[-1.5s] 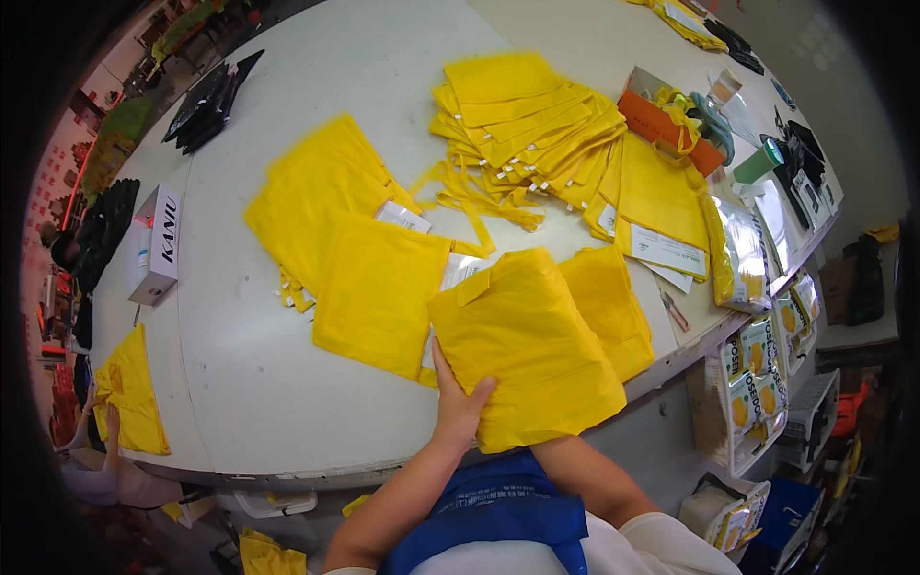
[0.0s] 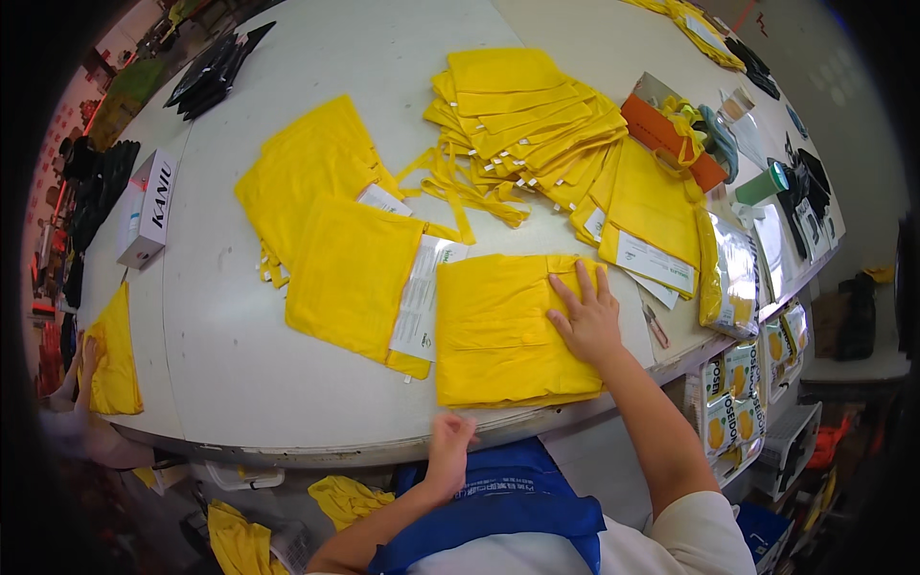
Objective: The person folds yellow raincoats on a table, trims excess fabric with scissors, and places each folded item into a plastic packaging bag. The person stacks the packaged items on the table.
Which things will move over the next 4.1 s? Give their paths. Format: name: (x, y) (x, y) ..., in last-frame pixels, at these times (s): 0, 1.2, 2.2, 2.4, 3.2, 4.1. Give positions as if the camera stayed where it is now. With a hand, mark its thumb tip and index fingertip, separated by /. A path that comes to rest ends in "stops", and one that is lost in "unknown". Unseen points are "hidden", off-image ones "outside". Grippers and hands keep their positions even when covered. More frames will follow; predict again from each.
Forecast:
folded yellow raincoat: (517, 328) (491, 357) (555, 290) (551, 290) (558, 298) (483, 296)
yellow HIMALAYA packaging bag with clear front: (371, 287) (371, 287) (371, 287) (371, 287) (371, 287) (370, 316)
left hand: (476, 412)/(465, 396) (525, 386)/(526, 375) (472, 403)/(477, 393) (479, 431)/(486, 422) (482, 403)/(482, 395) (399, 387)/(399, 358)
right hand: (552, 316)/(556, 283) (530, 426)/(528, 352) (598, 320)/(533, 291) (604, 314)/(527, 292) (577, 347)/(512, 320) (518, 330)/(509, 266)

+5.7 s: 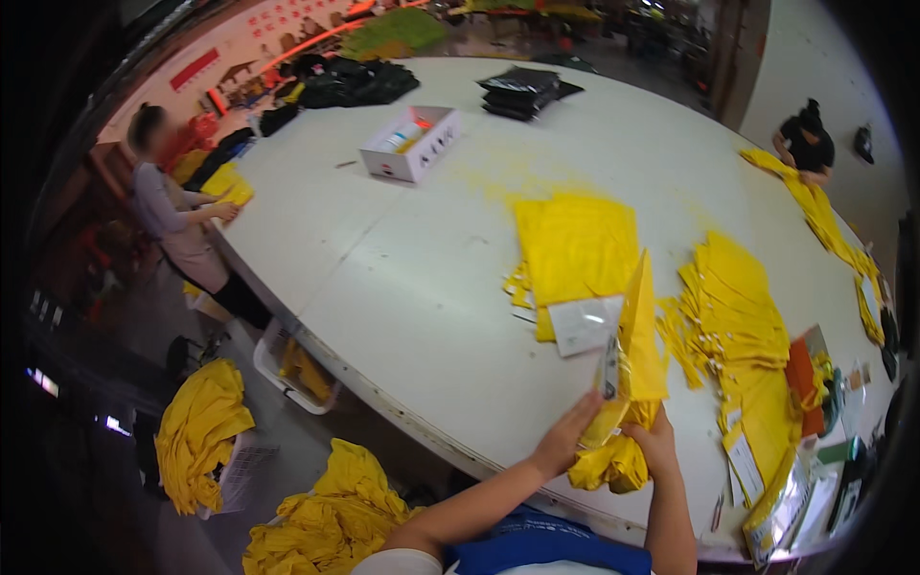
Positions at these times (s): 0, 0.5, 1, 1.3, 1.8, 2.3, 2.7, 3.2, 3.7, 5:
folded yellow raincoat: (615, 446) (631, 445) (629, 436) (618, 446) (601, 456) (549, 471) (544, 478) (528, 476) (525, 474) (506, 434)
yellow HIMALAYA packaging bag with clear front: (630, 345) (643, 370) (627, 367) (623, 371) (621, 383) (547, 401) (541, 404) (516, 397) (520, 396) (551, 440)
left hand: (599, 435)/(599, 396) (573, 457)/(583, 425) (565, 420)/(565, 406) (549, 414)/(546, 400) (547, 485)/(553, 474) (518, 435)/(557, 442) (541, 463)/(552, 455) (516, 478)/(517, 455) (512, 483)/(517, 456) (496, 433)/(489, 425)
right hand: (627, 428)/(643, 395) (655, 410)/(653, 396) (652, 401)/(640, 389) (645, 408)/(632, 396) (637, 411)/(635, 396) (571, 429)/(580, 403) (548, 438)/(551, 412) (516, 432)/(517, 402) (503, 409)/(510, 382) (511, 402)/(526, 377)

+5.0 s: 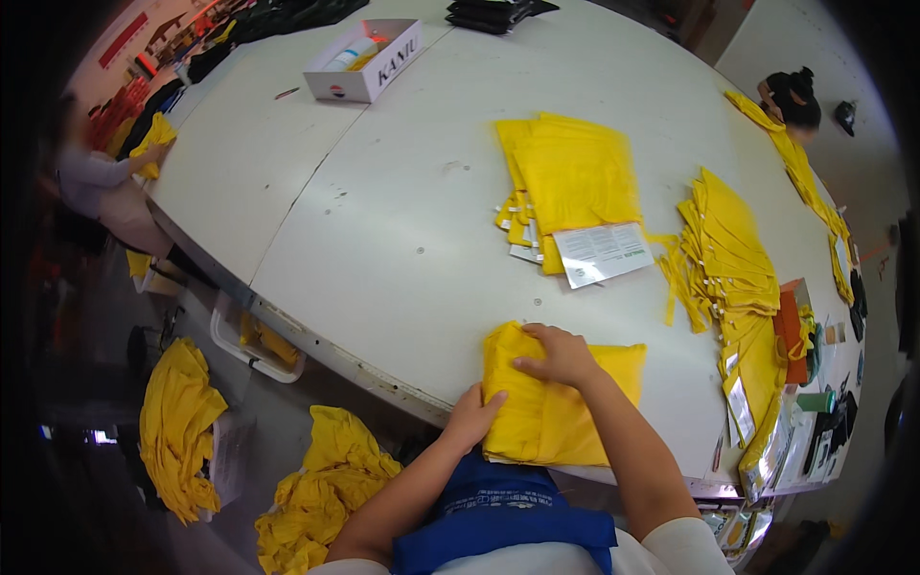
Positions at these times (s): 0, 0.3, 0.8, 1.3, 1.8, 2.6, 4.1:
folded yellow raincoat: (517, 395) (550, 425) (563, 428) (521, 354) (519, 335) (521, 345) (513, 342)
yellow HIMALAYA packaging bag with clear front: (578, 405) (594, 445) (599, 449) (519, 326) (515, 316) (512, 325) (502, 323)
left hand: (506, 396)/(492, 384) (550, 422)/(544, 403) (537, 405)/(538, 406) (556, 418)/(566, 396) (536, 396)/(540, 389) (521, 412)/(494, 387) (512, 416)/(471, 373)
right hand: (523, 362)/(532, 329) (568, 407)/(575, 361) (594, 408)/(591, 376) (631, 397)/(615, 384) (525, 393)/(530, 360) (553, 408)/(552, 375) (609, 348)/(615, 336)

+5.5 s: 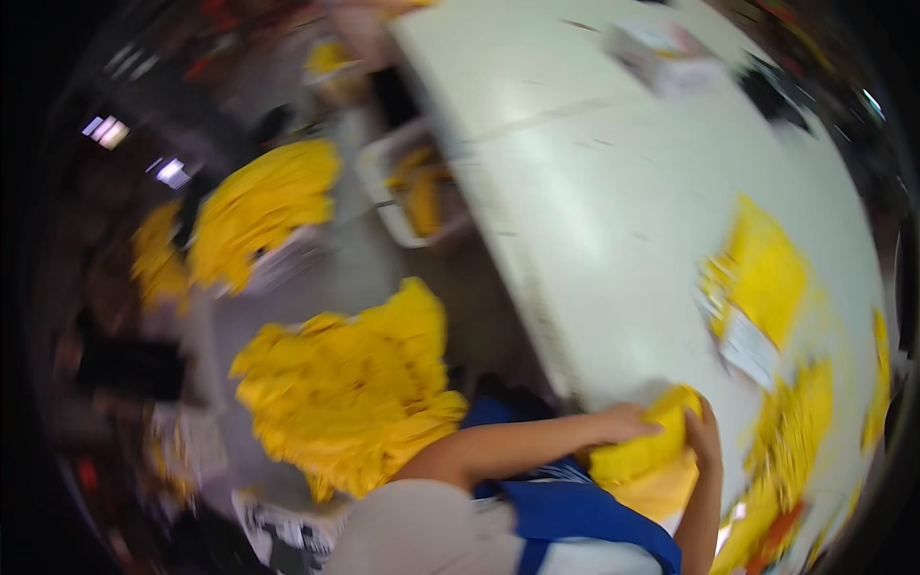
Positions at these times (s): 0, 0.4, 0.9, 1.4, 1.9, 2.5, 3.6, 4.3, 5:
folded yellow raincoat: (644, 438) (649, 457) (654, 469) (646, 469) (645, 465) (638, 459) hidden hidden hidden
yellow HIMALAYA packaging bag with clear front: (650, 467) (654, 488) (658, 495) (652, 496) (652, 492) (654, 483) (671, 450) stops
left hand: (661, 430)/(647, 426) (639, 431)/(639, 423) (652, 451)/(651, 444) (649, 452)/(642, 448) (645, 435)/(648, 429) (664, 415)/(665, 409) (609, 442)/(607, 433) (611, 437)/(614, 425) (631, 440)/(641, 422)
right hand: (687, 410)/(691, 394) (690, 445)/(700, 421) (689, 471)/(708, 440) (687, 471)/(703, 442) (690, 449)/(699, 429) (674, 425)/(702, 415) (618, 444)/(636, 424) (622, 448)/(641, 422) (620, 443)/(645, 415)

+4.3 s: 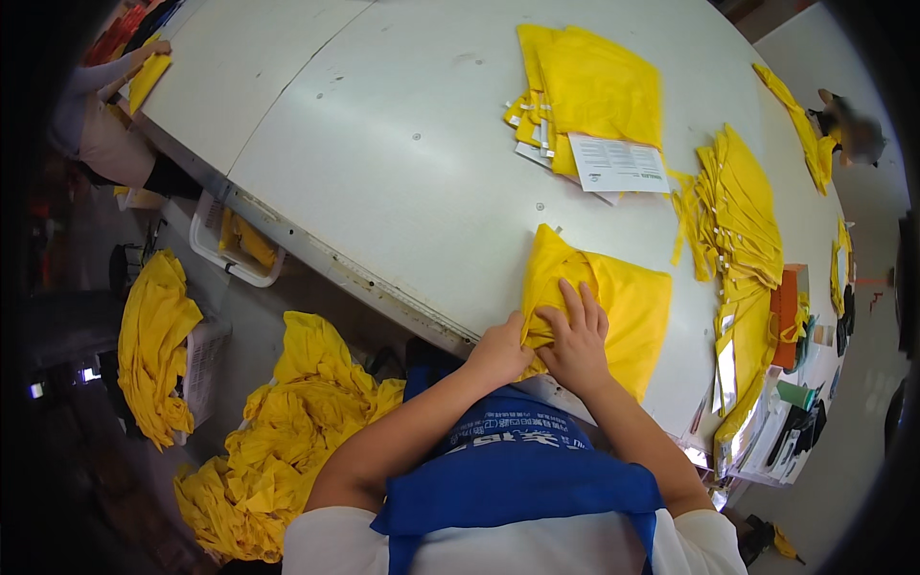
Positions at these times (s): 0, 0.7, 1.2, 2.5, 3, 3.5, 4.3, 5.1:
yellow HIMALAYA packaging bag with clear front: (597, 316) (593, 316) (588, 315) (588, 334) (587, 320) (581, 304) (569, 301) (620, 502)
left hand: (524, 343)/(518, 329) (544, 335)/(542, 312) (527, 286)/(519, 276) (561, 305)/(553, 301) (523, 362)/(516, 357) (527, 348)/(521, 336) (526, 269)/(518, 228) (591, 500)/(625, 471)
right hand: (543, 347)/(542, 312) (538, 343)/(543, 300) (551, 322)/(557, 281) (523, 396)/(518, 387) (538, 354)/(543, 346) (570, 244)/(574, 241) (581, 303)/(611, 279) (591, 525)/(618, 523)

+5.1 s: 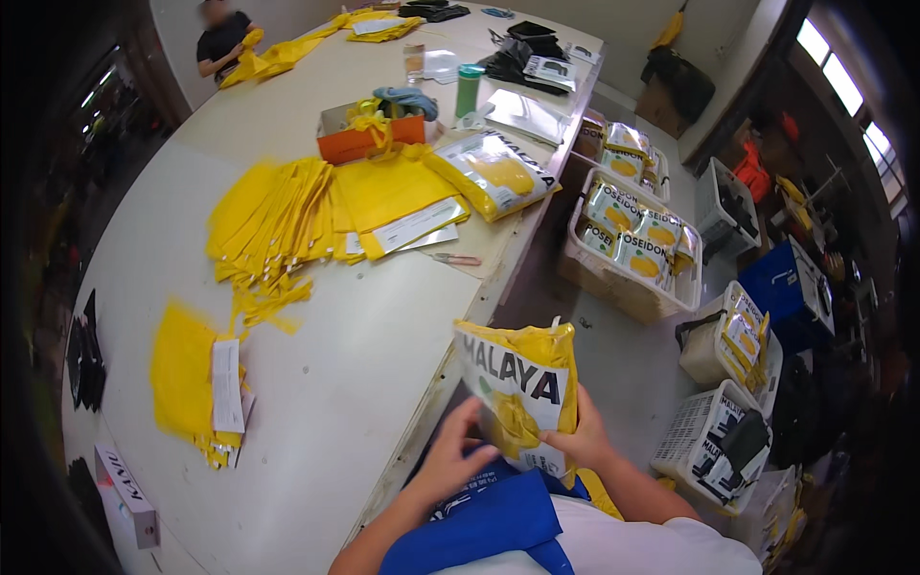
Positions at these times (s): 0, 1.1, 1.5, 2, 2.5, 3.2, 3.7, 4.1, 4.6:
yellow HIMALAYA packaging bag with clear front: (520, 395) (458, 361) (346, 419) (375, 431) (345, 414) (355, 421) (354, 419) (328, 428) (360, 403)
left hand: (492, 454)/(474, 402) (389, 410)/(378, 381) (300, 449)/(327, 422) (344, 456)/(334, 447) (324, 481)/(301, 454) (326, 450)/(319, 448) (344, 454)/(329, 444) (305, 443)/(336, 440) (313, 406)/(313, 414)
right hand: (539, 437)/(560, 381) (556, 381)/(516, 315) (373, 465)/(339, 403) (379, 373)/(381, 361) (379, 355)/(361, 338) (361, 382)/(335, 344) (359, 415)/(329, 363) (329, 422)/(291, 418) (326, 399)/(313, 389)

